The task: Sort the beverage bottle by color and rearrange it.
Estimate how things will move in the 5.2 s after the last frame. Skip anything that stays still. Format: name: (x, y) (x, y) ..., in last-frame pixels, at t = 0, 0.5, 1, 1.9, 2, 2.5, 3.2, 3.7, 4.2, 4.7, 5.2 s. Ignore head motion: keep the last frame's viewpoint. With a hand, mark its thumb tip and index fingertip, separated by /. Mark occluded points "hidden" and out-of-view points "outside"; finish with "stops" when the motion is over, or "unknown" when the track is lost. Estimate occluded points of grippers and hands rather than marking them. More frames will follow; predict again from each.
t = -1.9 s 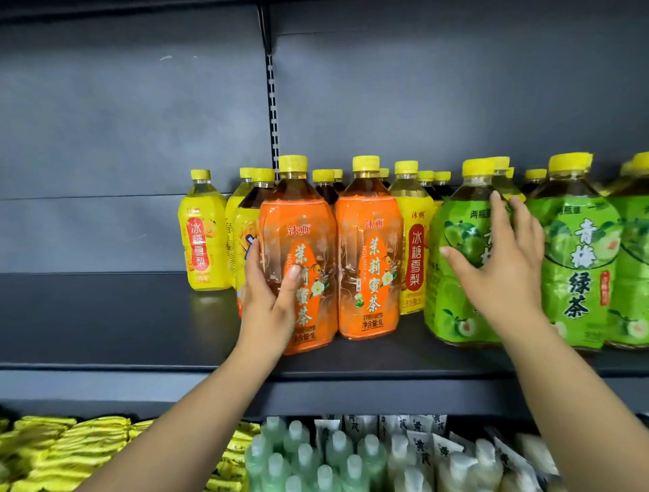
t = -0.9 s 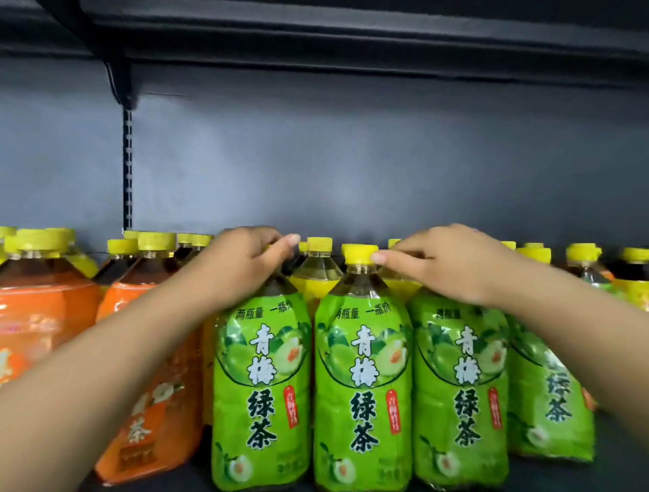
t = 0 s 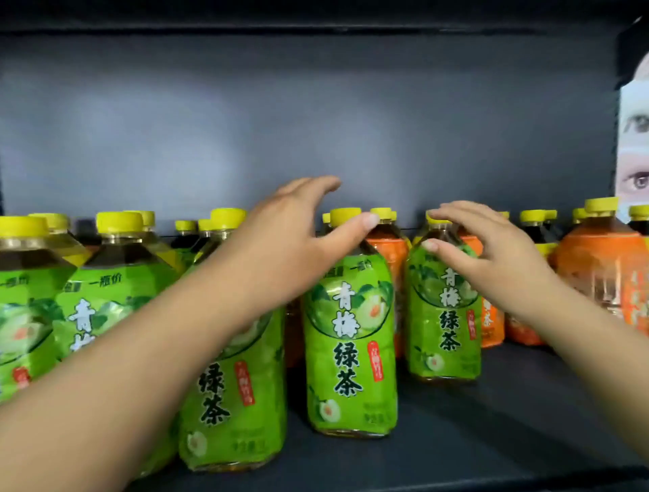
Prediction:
orange jasmine honey tea bottle: (388, 274) (388, 274) (409, 278) (448, 287) (481, 290) (497, 300) (481, 293) (506, 298) hidden hidden hidden
orange jasmine honey tea bottle: (487, 299) (487, 299) (487, 299) (487, 299) (487, 299) (487, 299) (536, 281) (615, 296) hidden hidden hidden
green plum tea bottle: (444, 299) (473, 297) (469, 317) (382, 308) (382, 308) (382, 308) (382, 308) (382, 308) (382, 308) (382, 308) hidden
green plum tea bottle: (350, 325) (351, 316) (324, 303) (324, 303) (324, 303) (324, 303) (324, 303) (324, 303) (324, 303) (324, 303) hidden
left hand: (376, 210)/(347, 159) (374, 250)/(312, 227) (501, 292)/(413, 231) (531, 314)/(444, 240) (612, 337)/(516, 255) (566, 326)/(434, 279) (539, 320)/(432, 280) (547, 324)/(474, 287) unknown
right hand: (421, 240)/(420, 211) (447, 272)/(458, 257) (464, 265)/(434, 260) (453, 289)/(456, 272) (489, 295)/(485, 281) (514, 267)/(509, 265) (514, 288)/(544, 257) (618, 300)/(575, 288) unknown

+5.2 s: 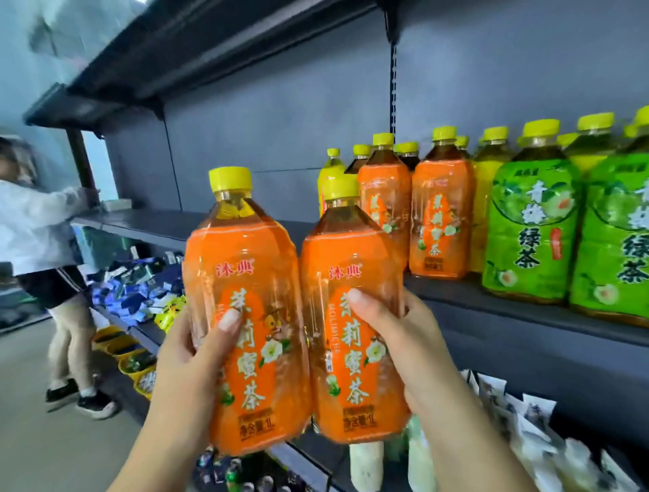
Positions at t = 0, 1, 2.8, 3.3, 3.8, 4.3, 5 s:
orange jasmine honey tea bottle: (246, 314) (266, 200) (230, 191) stops
orange jasmine honey tea bottle: (352, 312) (294, 201) (268, 198) stops
yellow iced black tea bottle: (357, 167) (357, 167) hidden (278, 49) (202, 117) (200, 187) (220, 201)
yellow iced black tea bottle: hidden (335, 162) (395, 113) (337, 41) (233, 114) (229, 180) (228, 203)
left hand: (240, 342)/(240, 295) (264, 205)/(272, 192) unknown
right hand: (343, 299)/(349, 285) (282, 197)/(329, 186) (383, 45)/(413, 50) outside (212, 20)/(221, 30) (229, 117)/(234, 126) (214, 191)/(246, 165)

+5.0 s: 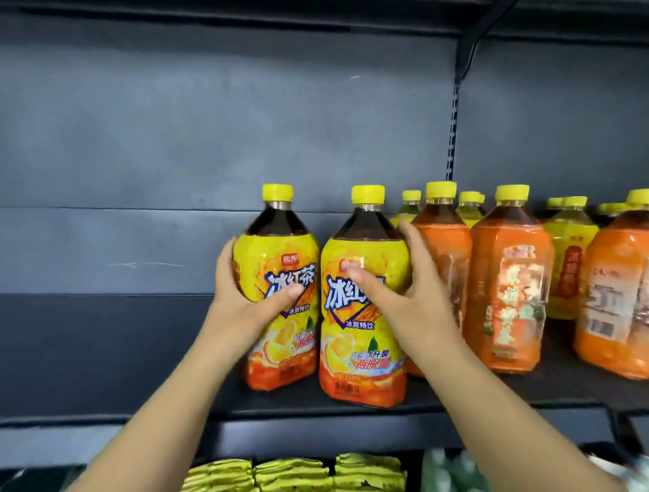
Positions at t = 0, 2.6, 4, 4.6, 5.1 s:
yellow iced black tea bottle: (277, 289) outside outside outside outside
yellow iced black tea bottle: (364, 299) outside outside outside outside
left hand: (305, 291)/(255, 236) outside outside outside outside
right hand: (339, 273)/(388, 212) outside outside outside outside

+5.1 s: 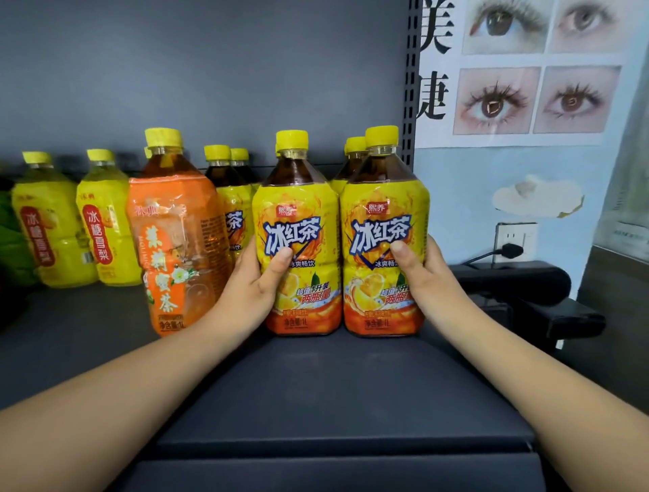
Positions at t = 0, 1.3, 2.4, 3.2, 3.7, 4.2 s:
orange jasmine honey tea bottle: (176, 233) (173, 241) (32, 271) hidden hidden hidden
yellow iced black tea bottle: (297, 236) (214, 252) (214, 252) hidden hidden hidden
yellow iced black tea bottle: (383, 235) (263, 258) (263, 258) hidden hidden hidden
left hand: (291, 242)/(286, 218) outside outside unknown
right hand: (389, 239)/(389, 220) (101, 248)/(216, 205) outside/(93, 233) unknown

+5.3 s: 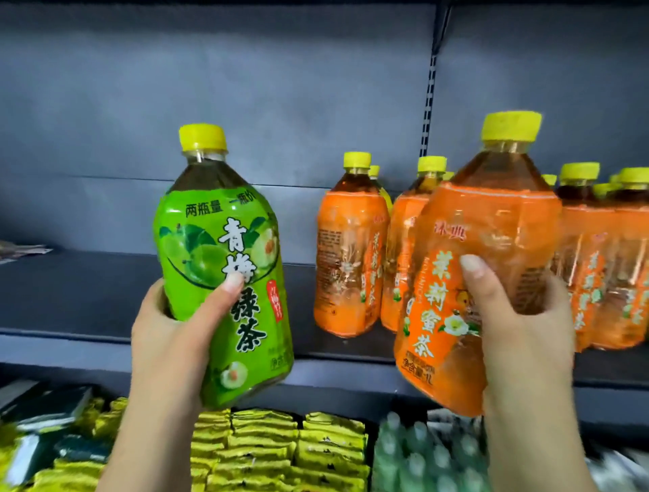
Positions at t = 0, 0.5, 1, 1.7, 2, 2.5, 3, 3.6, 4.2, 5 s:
orange jasmine honey tea bottle: (580, 259) (580, 259) (580, 259) (580, 259) (580, 259) (580, 259) (580, 259) (580, 259) (580, 259) (539, 261)
orange jasmine honey tea bottle: (626, 262) (626, 262) (626, 262) (626, 262) (626, 262) (626, 262) (626, 262) outside (645, 273) (421, 260)
orange jasmine honey tea bottle: (479, 269) (297, 259) (292, 242) (340, 237) (394, 214) stops
green plum tea bottle: (223, 269) (159, 255) (197, 246) (255, 247) (319, 263) outside outside outside outside (635, 266)
left hand: (243, 281)/(225, 266) (177, 262)/(165, 255) (207, 255)/(198, 242) (260, 260)/(250, 244) (311, 294)/(320, 259) outside/(648, 250) outside outside outside (469, 139)/(462, 163)
right hand: (464, 249)/(500, 237) (248, 257)/(330, 230) (264, 230)/(331, 228) (342, 239)/(380, 231) (323, 267)/(332, 237) outside outside outside outside (521, 250)/(597, 206)

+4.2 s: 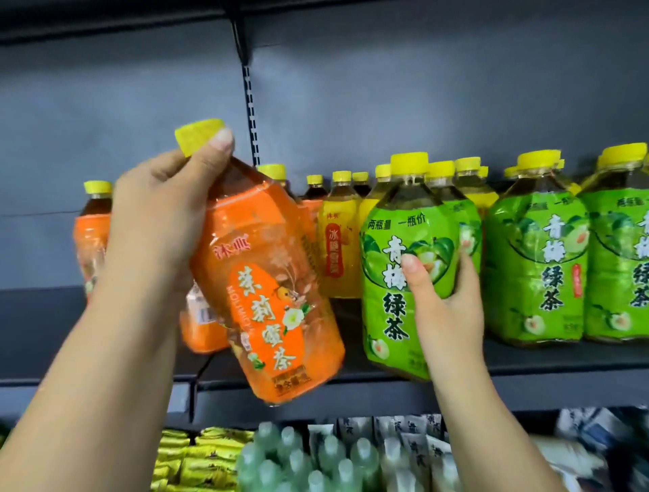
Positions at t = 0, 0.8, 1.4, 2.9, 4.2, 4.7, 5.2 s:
orange jasmine honey tea bottle: (282, 198) (260, 263) (252, 266) (313, 224) hidden hidden hidden
orange jasmine honey tea bottle: (259, 272) (72, 281) (104, 279) (127, 247) hidden hidden hidden
green plum tea bottle: (409, 269) (346, 259) (346, 259) hidden hidden hidden hidden
yellow pear drink bottle: hidden hidden hidden (182, 224) outside hidden hidden
yellow pear drink bottle: hidden hidden hidden (204, 191) outside hidden hidden
left hand: (227, 128)/(236, 172) (73, 160)/(72, 184) (83, 168)/(80, 146) (201, 181)/(200, 200) outside unknown
right hand: (397, 251)/(448, 230) (236, 255)/(313, 203) (207, 257)/(293, 207) (208, 186)/(219, 196) outside unknown

